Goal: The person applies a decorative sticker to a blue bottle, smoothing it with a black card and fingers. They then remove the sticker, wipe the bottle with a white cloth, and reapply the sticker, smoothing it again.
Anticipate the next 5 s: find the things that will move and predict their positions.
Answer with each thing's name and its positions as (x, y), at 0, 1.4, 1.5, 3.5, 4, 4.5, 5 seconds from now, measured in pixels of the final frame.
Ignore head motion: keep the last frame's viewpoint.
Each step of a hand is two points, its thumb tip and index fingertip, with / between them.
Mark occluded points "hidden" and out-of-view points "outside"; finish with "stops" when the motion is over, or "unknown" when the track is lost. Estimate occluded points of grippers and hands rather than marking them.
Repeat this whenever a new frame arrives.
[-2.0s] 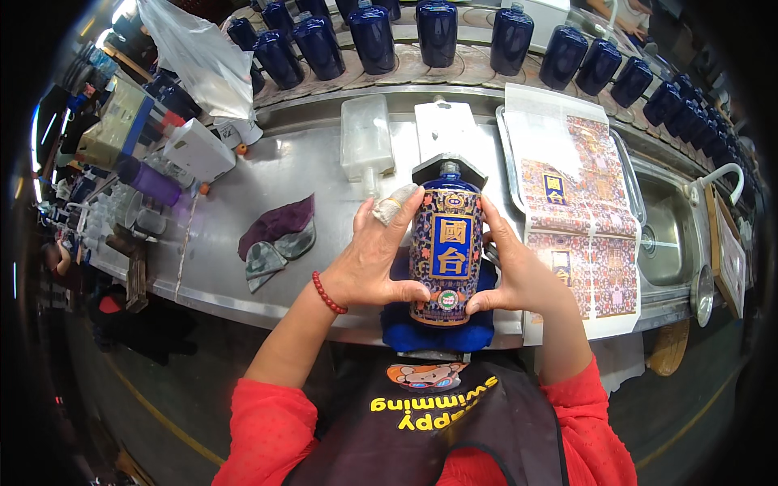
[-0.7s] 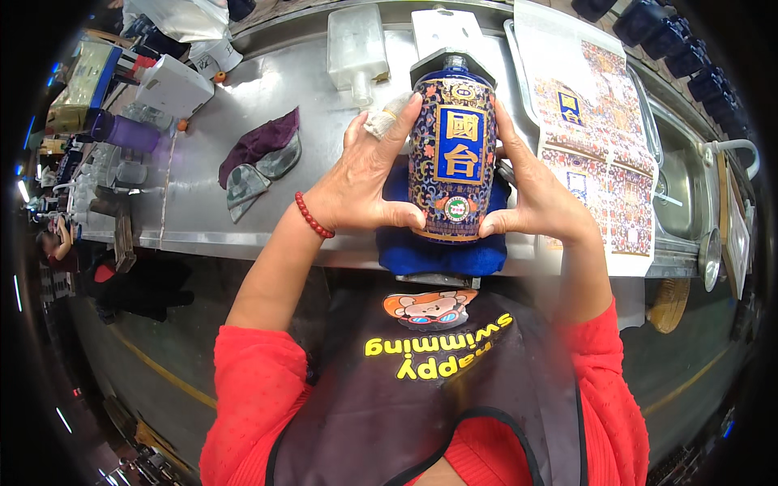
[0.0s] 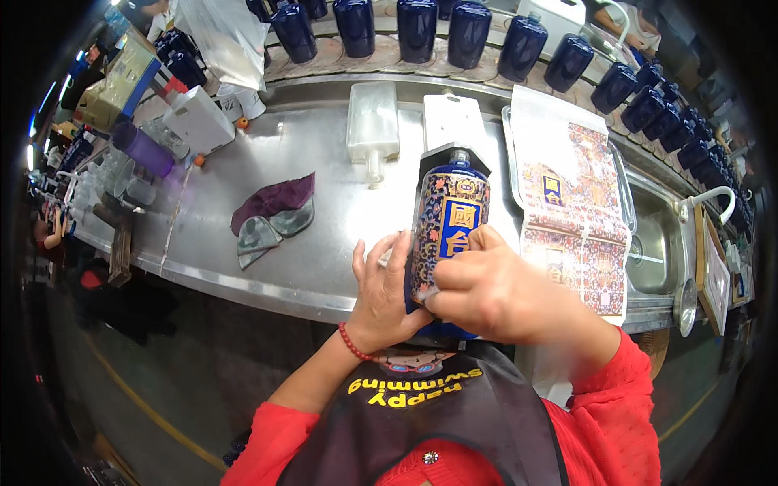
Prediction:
black card with white cloth edge: (427, 295) (461, 304) (462, 330) (491, 217) (511, 201) hidden hidden
left hand: (441, 312)/(403, 232) (437, 308)/(400, 229) (426, 296)/(402, 230) (455, 316)/(461, 240) (451, 314)/(436, 233) (447, 319)/(418, 229) (445, 311)/(443, 242)
right hand: (450, 287)/(458, 281) (478, 304)/(475, 297) (470, 331)/(467, 324) (504, 197)/(501, 195) (509, 215)/(509, 178) (481, 272)/(465, 235) (473, 317)/(452, 293)

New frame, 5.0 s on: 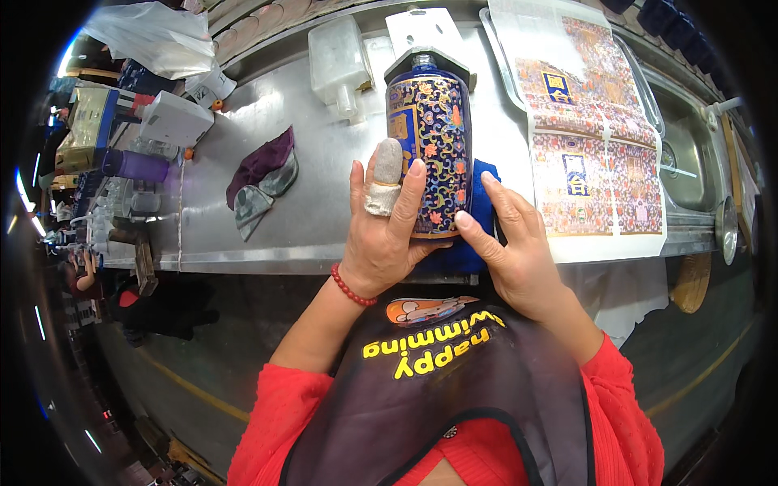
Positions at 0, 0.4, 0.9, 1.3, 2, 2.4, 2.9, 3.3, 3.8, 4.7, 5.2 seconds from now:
blue bottle with decorative sticker: (428, 148) (427, 150) (427, 136) (427, 151) (428, 153) (429, 152) (428, 150) (426, 107) stops
black card with white cloth edge: hidden hidden (508, 187) (487, 161) (473, 121) (491, 175) (484, 183) (539, 189) (538, 213) (525, 206) (521, 206)
left hand: (451, 242)/(423, 163) (445, 234)/(447, 181) (444, 242)/(460, 195) (445, 236)/(415, 165) (445, 237)/(409, 165) (440, 237)/(397, 164) (430, 229)/(455, 200) (444, 214)/(442, 201) (516, 180)/(518, 172) (503, 198)/(476, 185) (482, 205)/(475, 197)
right hand: (486, 245)/(451, 221) (491, 254)/(457, 233) (513, 162)/(517, 134) (487, 133)/(489, 130) (483, 96)/(484, 92) (493, 147)/(490, 139) (487, 159)/(485, 151) (535, 153)/(515, 160) (517, 171)/(511, 182) (534, 185)/(535, 161) (530, 188)/(536, 165)

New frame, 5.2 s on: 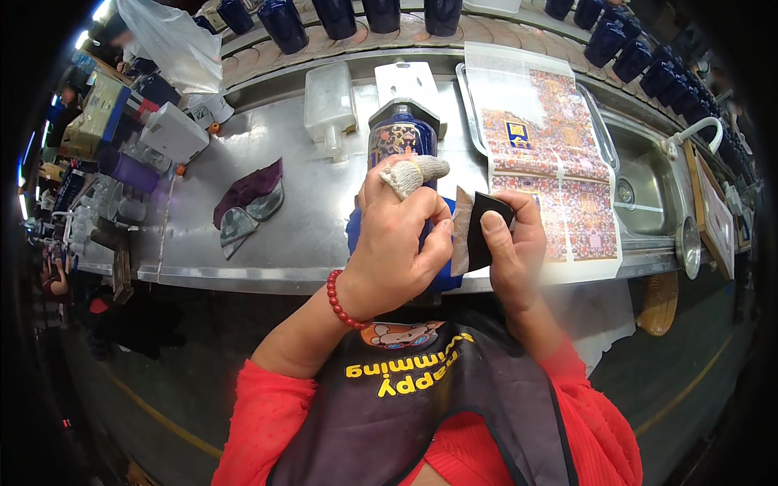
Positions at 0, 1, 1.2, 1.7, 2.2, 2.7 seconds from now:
black card with white cloth edge: (477, 231) (487, 225) (487, 228) (512, 250) (561, 257) hidden
left hand: (442, 229)/(437, 222) (451, 235)/(444, 220) (452, 239)/(450, 227) (461, 227)/(457, 221) (536, 290)/(525, 280) (532, 312)/(535, 307)
right hand: (484, 216)/(489, 197) (500, 203)/(501, 188) (497, 209)/(498, 193) (521, 236)/(515, 211) (537, 286)/(545, 277) (629, 328)/(630, 323)

